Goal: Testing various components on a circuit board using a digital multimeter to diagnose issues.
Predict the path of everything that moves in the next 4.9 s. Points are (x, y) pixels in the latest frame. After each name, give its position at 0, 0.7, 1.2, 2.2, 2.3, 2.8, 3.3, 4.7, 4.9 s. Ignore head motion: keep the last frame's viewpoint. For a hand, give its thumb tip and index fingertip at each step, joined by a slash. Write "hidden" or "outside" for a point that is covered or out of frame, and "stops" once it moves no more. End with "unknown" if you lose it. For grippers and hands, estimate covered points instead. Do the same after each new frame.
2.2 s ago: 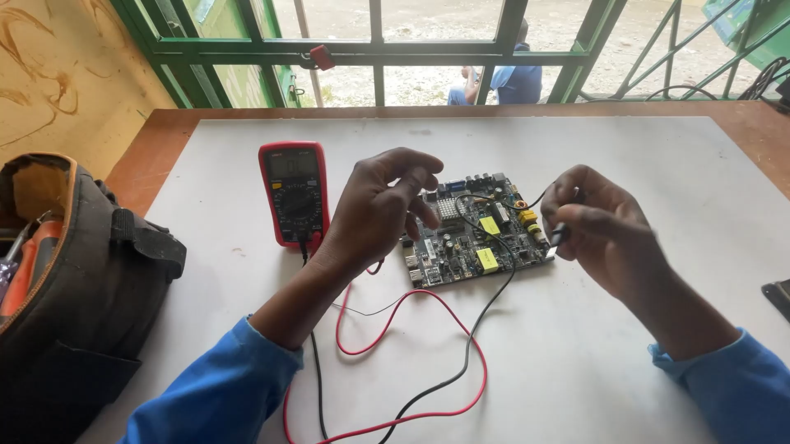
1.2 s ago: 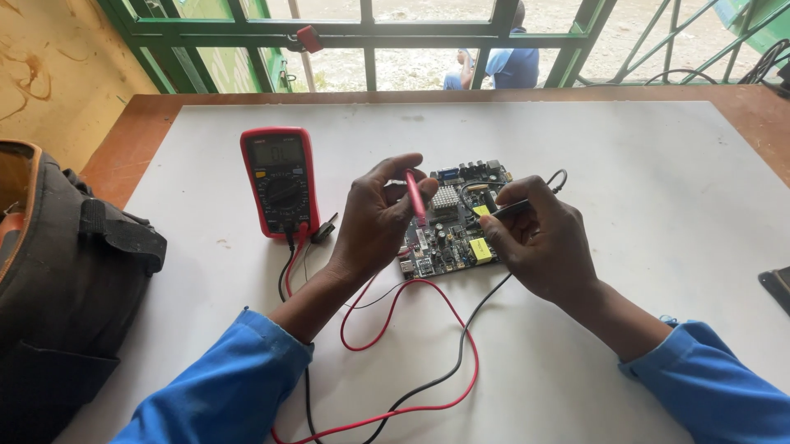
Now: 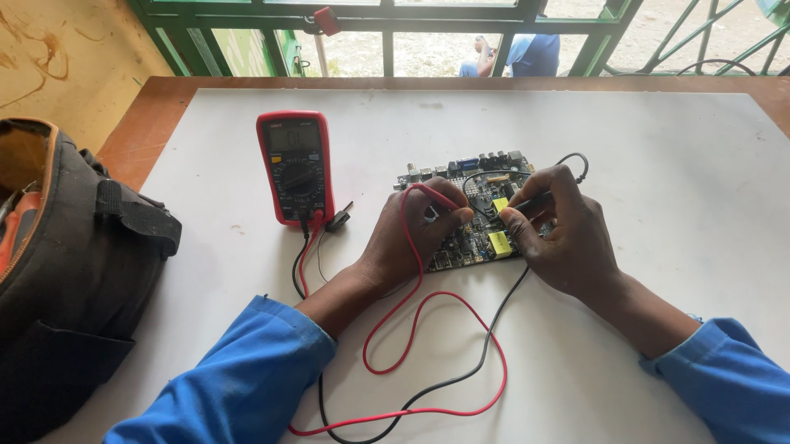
right hand: (506, 214)/(526, 196) (504, 213)/(526, 196) (505, 215)/(526, 198) (503, 213)/(519, 204) (504, 212)/(521, 203) (503, 214)/(519, 204) (504, 213)/(521, 203) (502, 215)/(514, 205) (498, 213)/(503, 206)

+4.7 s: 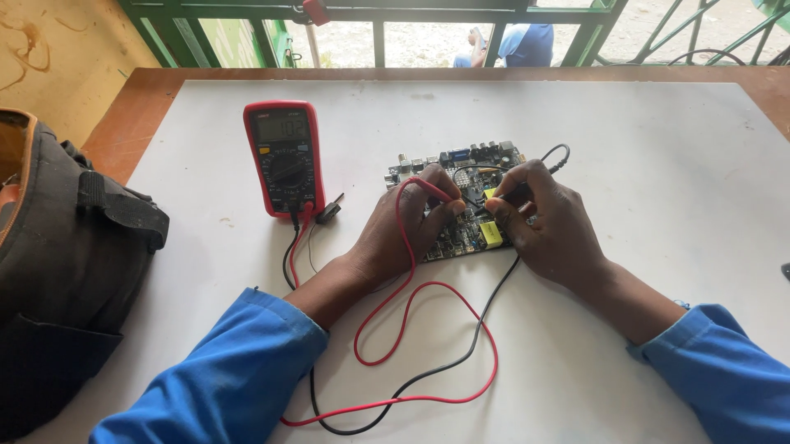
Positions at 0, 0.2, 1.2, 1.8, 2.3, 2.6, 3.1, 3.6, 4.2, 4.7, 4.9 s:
red multimeter probe: (437, 192) (439, 192) (444, 177) (438, 176) (438, 174) (440, 174) (440, 173) (441, 173) (439, 174) (448, 186) (448, 186)
black multimeter probe: (518, 187) (518, 189) (519, 176) (529, 181) stops
left hand: (460, 202)/(456, 196) (461, 201)/(457, 195) (470, 196)/(463, 196) (466, 191)/(460, 192) (470, 192)/(460, 194) (475, 193)/(460, 194) (473, 191)/(460, 192) (474, 192)/(461, 193) (471, 191)/(461, 192) (474, 207)/(466, 202) (473, 209)/(466, 201)
right hand: (493, 204)/(506, 195) (489, 202)/(494, 195) (486, 195)/(486, 190) (492, 205)/(488, 197) (491, 203)/(490, 196) (489, 202)/(491, 196) (487, 204)/(489, 198) (487, 199)/(488, 198) (495, 195)/(497, 197) stops

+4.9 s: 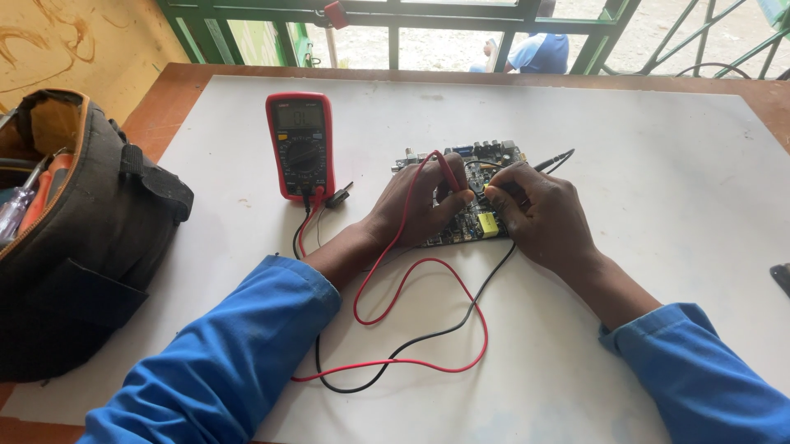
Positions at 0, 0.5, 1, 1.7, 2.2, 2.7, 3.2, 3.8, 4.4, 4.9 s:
red multimeter probe: (449, 176) (443, 167) (443, 166) (442, 166) (443, 165) (442, 166) (442, 164) (434, 156) stops
black multimeter probe: (530, 171) (530, 175) (530, 175) (529, 177) (527, 176) (525, 176) (525, 178) (513, 175) stops
left hand: (472, 198)/(465, 191) (469, 183)/(460, 185) (471, 185)/(460, 184) (469, 183)/(459, 182) (469, 183)/(459, 184) (470, 184)/(458, 185) (470, 183)/(458, 183) (462, 178)/(454, 178) stops
right hand: (492, 187)/(494, 189) (488, 193)/(492, 192) (487, 194)/(491, 192) (484, 196)/(489, 192) (485, 196)/(489, 193) (485, 195)/(488, 191) (483, 196)/(488, 192) (472, 190)/(477, 187) stops

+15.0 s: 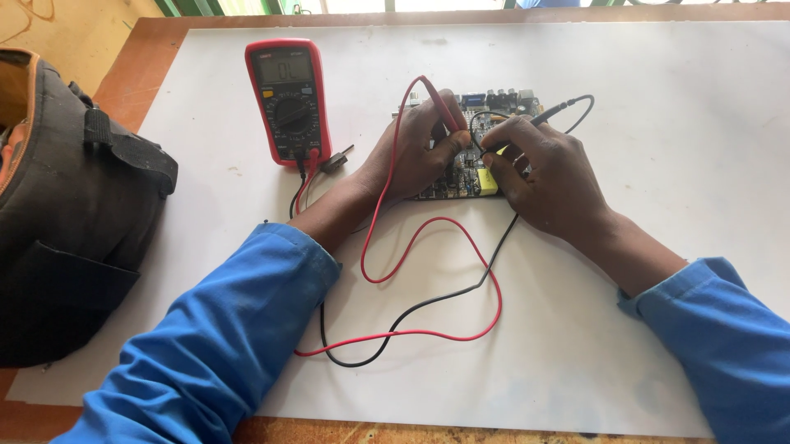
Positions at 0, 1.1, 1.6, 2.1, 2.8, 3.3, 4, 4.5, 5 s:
black multimeter probe: (535, 121) (533, 122) (562, 94) (534, 80) stops
left hand: (471, 132)/(467, 129) (470, 132)/(467, 130) (468, 135)/(466, 132) (467, 131)/(465, 130) (469, 131)/(464, 130) (470, 130)/(465, 129) (454, 124)/(450, 120) (451, 119)/(448, 118) (455, 124)/(452, 122)
right hand: (490, 157)/(485, 143) (489, 155)/(481, 142) (557, 98)/(537, 94) (517, 86)/(501, 85) stops

